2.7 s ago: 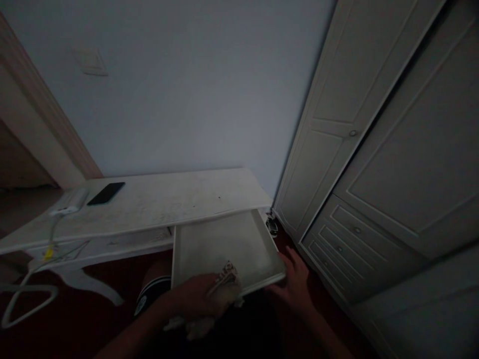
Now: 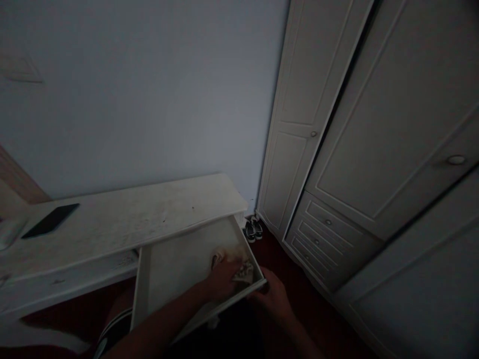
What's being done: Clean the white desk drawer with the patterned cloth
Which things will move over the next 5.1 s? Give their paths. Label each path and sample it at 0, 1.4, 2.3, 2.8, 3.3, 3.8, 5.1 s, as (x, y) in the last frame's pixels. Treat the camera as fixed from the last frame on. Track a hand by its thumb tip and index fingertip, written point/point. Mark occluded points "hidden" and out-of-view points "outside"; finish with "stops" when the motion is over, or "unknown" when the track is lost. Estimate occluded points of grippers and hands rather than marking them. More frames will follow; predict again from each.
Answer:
cream patterned cloth: (234, 267) (183, 332) (209, 292) (223, 269) (199, 283) (193, 282) (193, 268)
white desk drawer: (195, 274) (195, 263) (197, 252) (193, 259) (195, 258) (193, 257) (195, 254)
left hand: (243, 280)/(246, 265) outside/(183, 326) unknown
right hand: (249, 292)/(254, 267) (246, 277)/(251, 264) (241, 256)/(247, 252) (245, 262)/(246, 255) (242, 263)/(246, 255) (239, 263)/(250, 242) (240, 263)/(247, 248)

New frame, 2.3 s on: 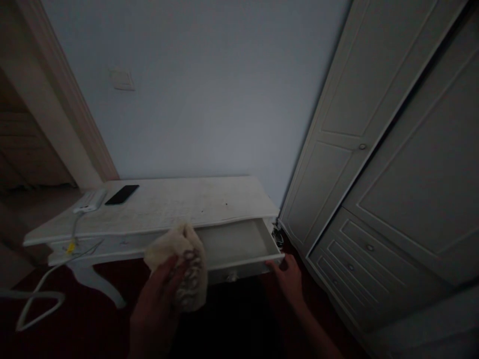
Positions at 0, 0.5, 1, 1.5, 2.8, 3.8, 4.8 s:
cream patterned cloth: (236, 286) (251, 268) (228, 276) (223, 273) (225, 259) (270, 249) (173, 248)
white desk drawer: (228, 246) (223, 252) (225, 252) (224, 250) (225, 248) (220, 257) (226, 251)
right hand: (270, 260)/(275, 258) (273, 267)/(274, 261) (269, 268)/(273, 261) (267, 267)/(279, 249) (268, 267)/(275, 254) (269, 270)/(270, 269) (269, 270)/(272, 268)

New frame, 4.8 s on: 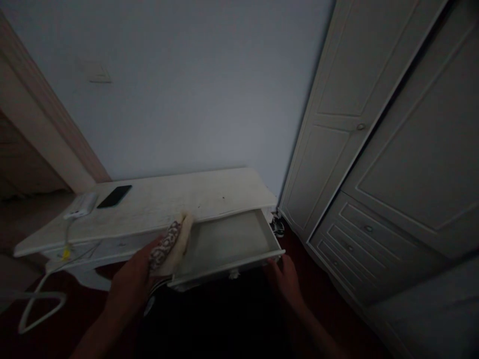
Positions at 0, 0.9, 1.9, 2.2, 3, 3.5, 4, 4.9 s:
cream patterned cloth: (171, 246) hidden (232, 274) (231, 271) (249, 261) (263, 261) (263, 260) (247, 265)

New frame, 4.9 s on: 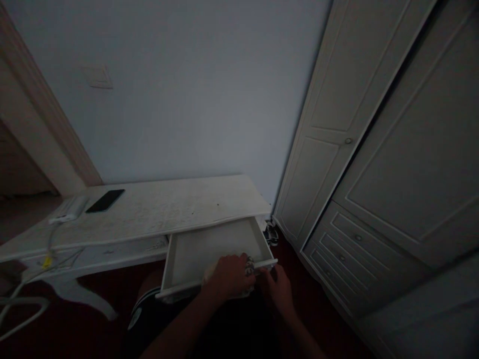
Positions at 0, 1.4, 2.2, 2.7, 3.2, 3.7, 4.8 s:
cream patterned cloth: (239, 274) (194, 281) (200, 270) (253, 265) (232, 270) (246, 285) (189, 282)
left hand: (253, 275)/(246, 264) (188, 293)/(210, 269) (185, 279)/(201, 258) (250, 272)/(252, 263) (226, 276)/(237, 267) (252, 324)/(271, 310) (185, 284)/(189, 262)
right hand: (264, 268)/(265, 264) (264, 267)/(265, 264) (263, 267)/(264, 263) (264, 268)/(264, 264) (262, 269)/(264, 265) (261, 279)/(251, 279) (193, 295)/(188, 276)

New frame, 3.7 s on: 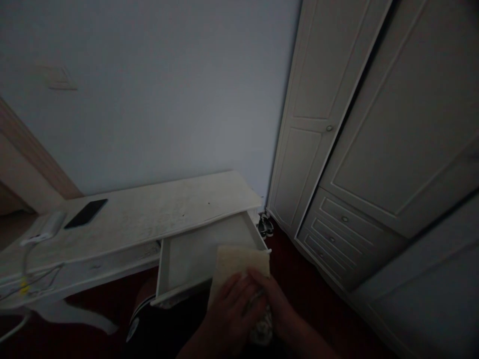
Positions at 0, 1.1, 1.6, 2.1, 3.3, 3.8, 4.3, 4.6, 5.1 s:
cream patterned cloth: (242, 279) (185, 285) (253, 266) (224, 298) hidden (200, 273) (174, 282) (162, 285) (229, 251)
white desk drawer: (209, 253) (213, 246) (213, 249) (212, 250) (211, 240) stops
left hand: (250, 316)/(267, 300) (182, 287)/(184, 265) (191, 288)/(189, 282) (188, 290)/(188, 285) (195, 256)/(191, 264) (190, 262)/(194, 262) unknown
right hand: (256, 271)/(247, 273) (191, 297)/(184, 278) (260, 287)/(248, 273) (223, 322)/(215, 304) unknown

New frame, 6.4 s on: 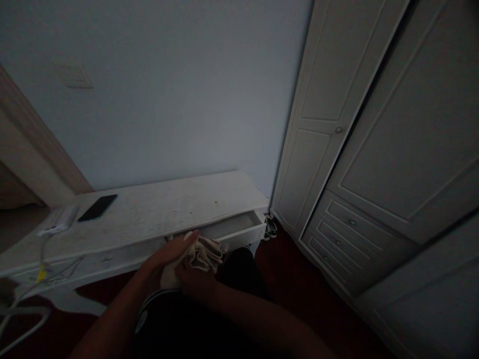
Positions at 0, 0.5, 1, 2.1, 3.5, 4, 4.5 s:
cream patterned cloth: (196, 259) (184, 268) (206, 264) (233, 253) (198, 262) (219, 262) (261, 234)
left hand: (198, 231)/(200, 246) (206, 247)/(198, 250) (200, 248)/(196, 247) (209, 244)/(205, 242) (216, 248)/(210, 251) (217, 246)/(210, 251) (215, 244)/(210, 246)
right hand: (185, 280)/(177, 267) (173, 280)/(167, 276) (206, 272)/(198, 265) (223, 259)/(223, 252) (169, 285)/(165, 268) (219, 275)/(212, 261) (255, 247)/(252, 240)

